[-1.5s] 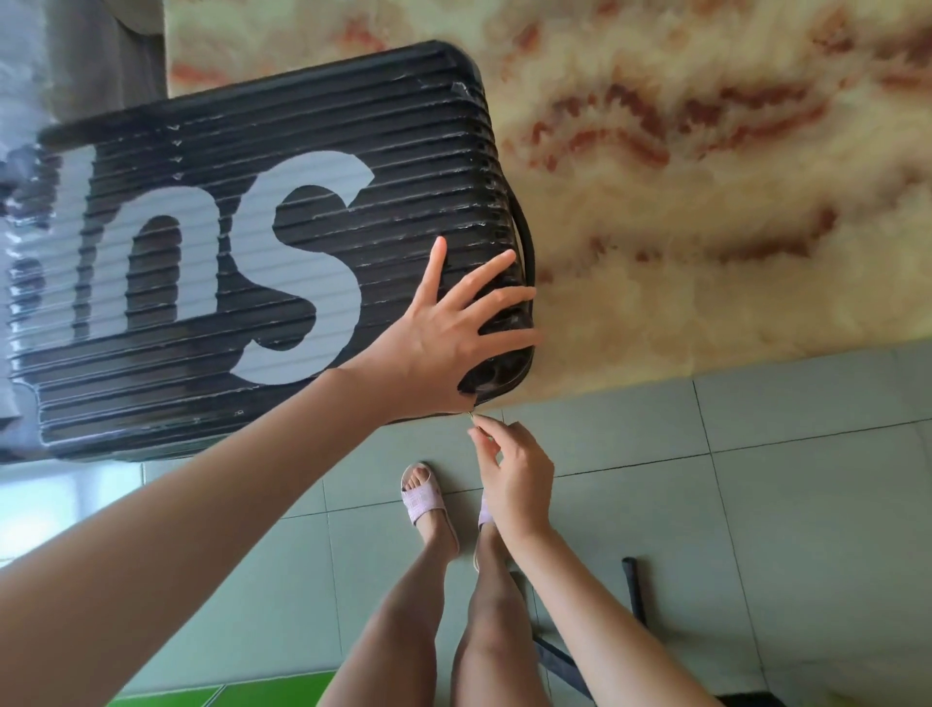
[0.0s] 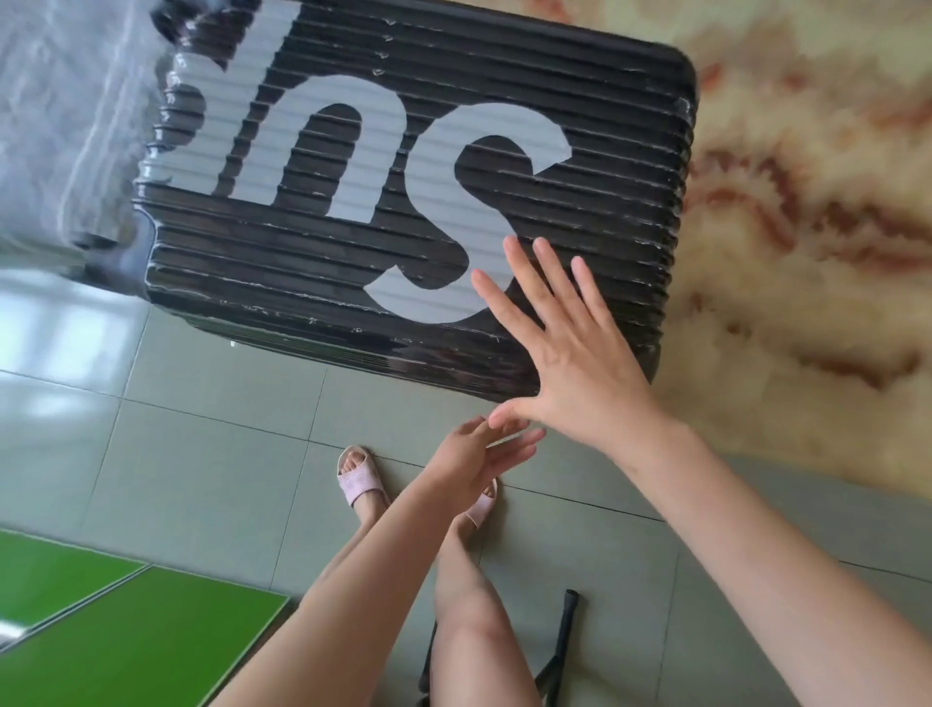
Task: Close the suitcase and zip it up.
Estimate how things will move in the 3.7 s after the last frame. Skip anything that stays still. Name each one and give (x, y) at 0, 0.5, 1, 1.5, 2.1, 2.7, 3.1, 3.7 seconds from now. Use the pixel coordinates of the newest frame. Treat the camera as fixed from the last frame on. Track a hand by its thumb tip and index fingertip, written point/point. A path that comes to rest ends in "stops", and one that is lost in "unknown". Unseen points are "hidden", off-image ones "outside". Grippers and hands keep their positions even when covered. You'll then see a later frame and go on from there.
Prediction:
small metal zipper pull: (492, 418) (368, 385) (242, 356) (191, 320) (191, 284) (191, 249) (192, 258) (214, 149)
left hand: (498, 420)/(518, 423) (365, 388)/(372, 398) (238, 354)/(243, 366) (179, 315)/(190, 333) (176, 270)/(187, 272) (187, 244)/(193, 244) (188, 251)/(180, 265) (209, 146)/(203, 151)
right hand: (488, 417)/(484, 267) (468, 409)/(456, 258) (160, 340)/(98, 183) (99, 301)/(145, 252) (124, 288)/(137, 253) (98, 151)/(160, 47) (91, 147)/(155, 42) (101, 152)/(175, 69)

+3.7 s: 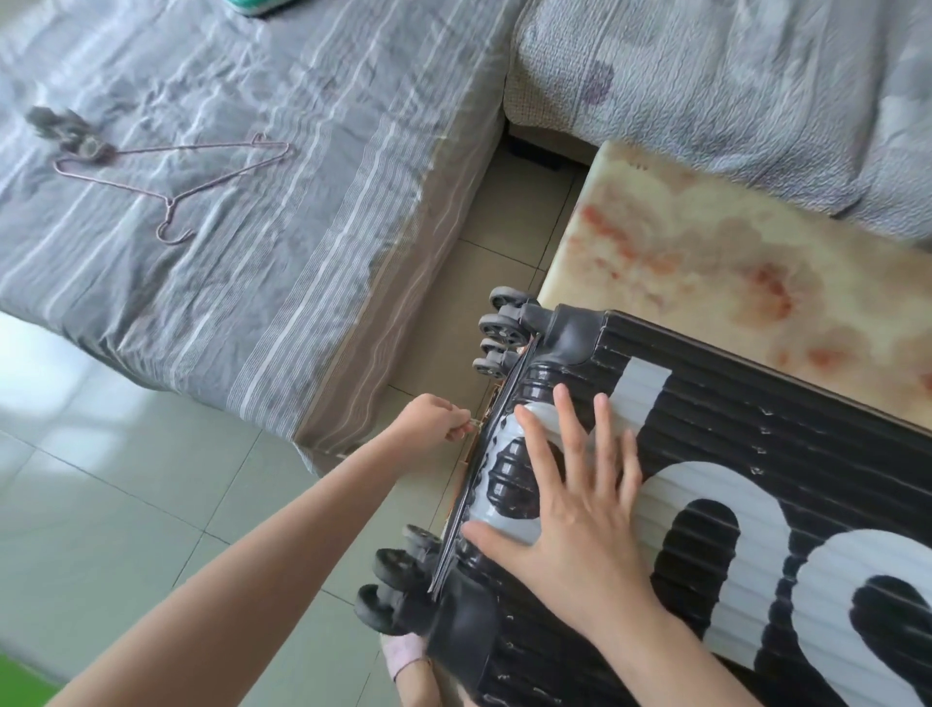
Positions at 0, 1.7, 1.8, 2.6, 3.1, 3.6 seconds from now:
small metal zipper pull: (478, 423) hidden hidden (602, 317) (626, 333) (631, 339)
left hand: (468, 413)/(471, 428) (522, 323)/(517, 324) (537, 322)/(532, 323) (609, 313)/(603, 319) (640, 326)/(635, 331) (644, 330)/(635, 337)
right hand: (460, 520)/(523, 410) (571, 340)/(583, 283) (570, 346)/(584, 283) (688, 349)/(790, 277) (675, 348)/(704, 354) (675, 349)/(702, 358)

